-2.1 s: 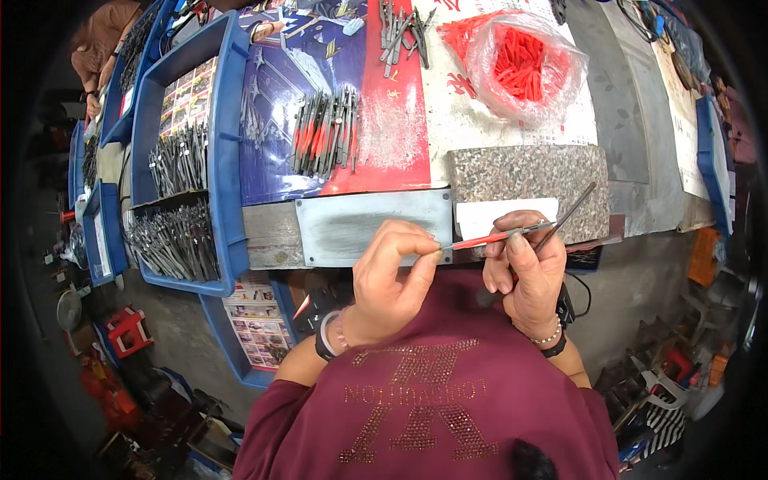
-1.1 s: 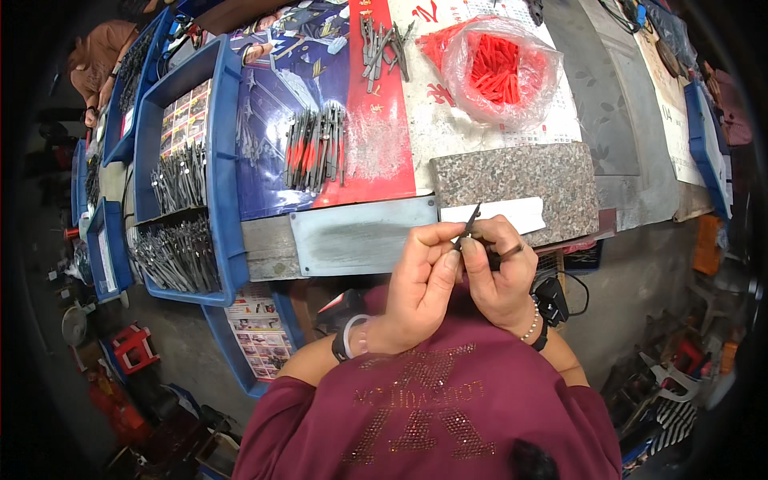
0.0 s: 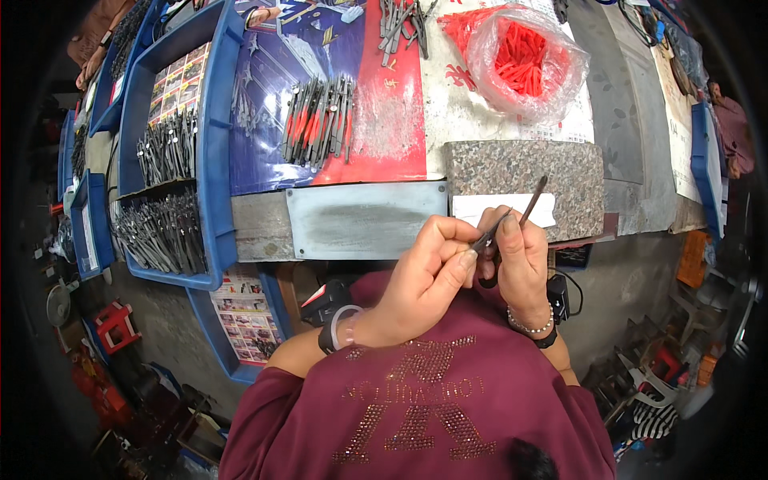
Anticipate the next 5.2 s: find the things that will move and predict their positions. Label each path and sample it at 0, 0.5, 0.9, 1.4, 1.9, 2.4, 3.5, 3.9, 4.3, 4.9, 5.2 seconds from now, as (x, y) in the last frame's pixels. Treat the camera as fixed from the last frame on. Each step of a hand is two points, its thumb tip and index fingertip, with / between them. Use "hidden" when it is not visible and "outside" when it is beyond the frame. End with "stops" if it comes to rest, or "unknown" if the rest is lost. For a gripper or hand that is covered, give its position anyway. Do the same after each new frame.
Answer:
metal compass with red sleeve: (478, 246) (480, 266) (480, 242) (469, 234) (480, 257) (480, 293) (466, 246) (467, 246) (473, 251) (464, 248) (460, 250)
thin dark screwdriver: (520, 226) (523, 259) (537, 234) (501, 263) (523, 235) (528, 293) (525, 275) (512, 272) (521, 232) (512, 232) (509, 232)
left hand: (471, 255)/(474, 231) (468, 275)/(469, 266) (469, 245)/(478, 234) (457, 250)/(459, 231) (473, 261)/(479, 252) (471, 296)/(469, 289) (457, 263)/(463, 235) (457, 263)/(460, 236) (458, 258)/(474, 229) (451, 254)/(469, 228) (454, 261)/(459, 232)
right hand: (508, 213)/(485, 245) (493, 241)/(494, 269) (522, 222)/(496, 246) (464, 230)/(479, 234) (503, 221)/(488, 259) (491, 259)/(490, 282) (464, 253)/(477, 246) (465, 248)/(476, 244) (505, 221)/(483, 249) (496, 221)/(473, 246) (492, 226)/(465, 238)

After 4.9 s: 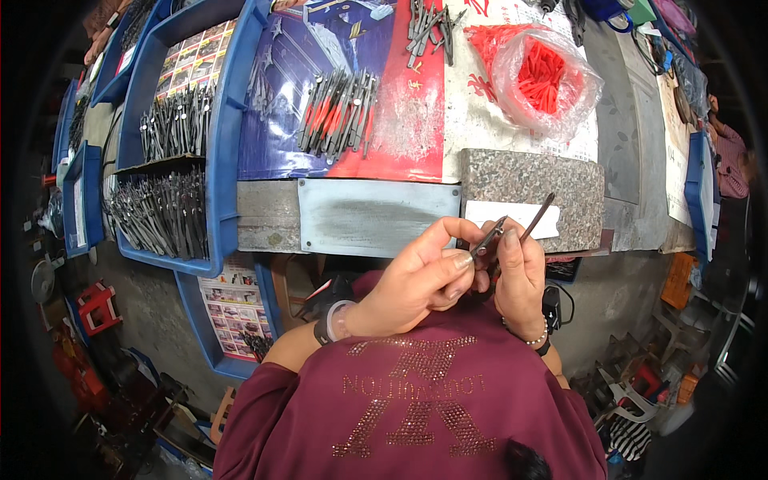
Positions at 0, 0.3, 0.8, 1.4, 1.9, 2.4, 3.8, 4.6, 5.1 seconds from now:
metal compass with red sleeve: (476, 251) (472, 253) (473, 252) (469, 250) (450, 245) (436, 229) (457, 241) (325, 104) hidden
thin dark screwdriver: (523, 239) (520, 239) (527, 239) (513, 241) (502, 234) (487, 231) (508, 251) (519, 238) (521, 255)
left hand: (464, 256)/(482, 233) (467, 263)/(474, 235) (455, 264)/(459, 224) (449, 267)/(456, 224) (450, 256)/(455, 213) (423, 228)/(442, 209) (451, 267)/(463, 219) (328, 102)/(323, 88) (401, 51)/(400, 33)
right hand: (509, 228)/(484, 250) (506, 232)/(477, 242) (502, 231)/(481, 237) (477, 241)/(464, 232) (459, 245)/(452, 244) (439, 240)/(449, 233) (462, 234)/(468, 243) (485, 236)/(468, 246) (491, 259)/(481, 264)

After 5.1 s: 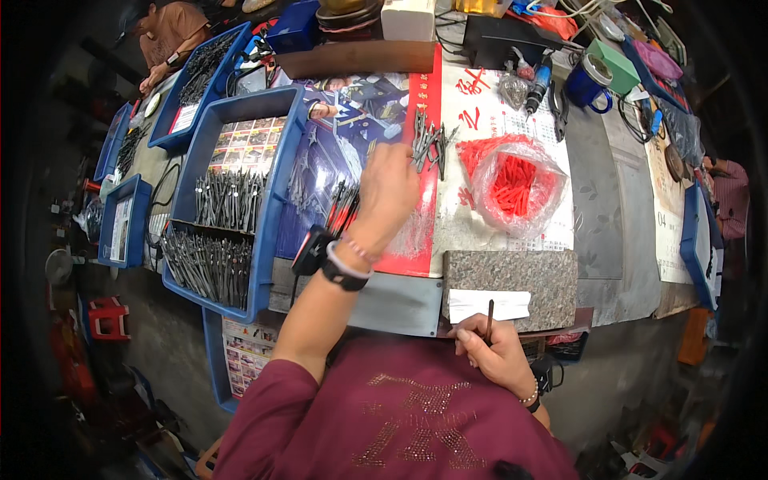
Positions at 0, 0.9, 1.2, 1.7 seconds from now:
thin dark screwdriver: (488, 332) (512, 297) (509, 289) (504, 294)
bare gray metal compass: hidden (459, 274) (455, 289) (452, 294)
left hand: (405, 167)/(405, 152) (421, 297)/(418, 271) (423, 313)/(424, 286) (416, 300)/(423, 293)
right hand: (461, 335)/(456, 339) (481, 296)/(473, 278) (474, 287)/(472, 278) (464, 297)/(465, 293)

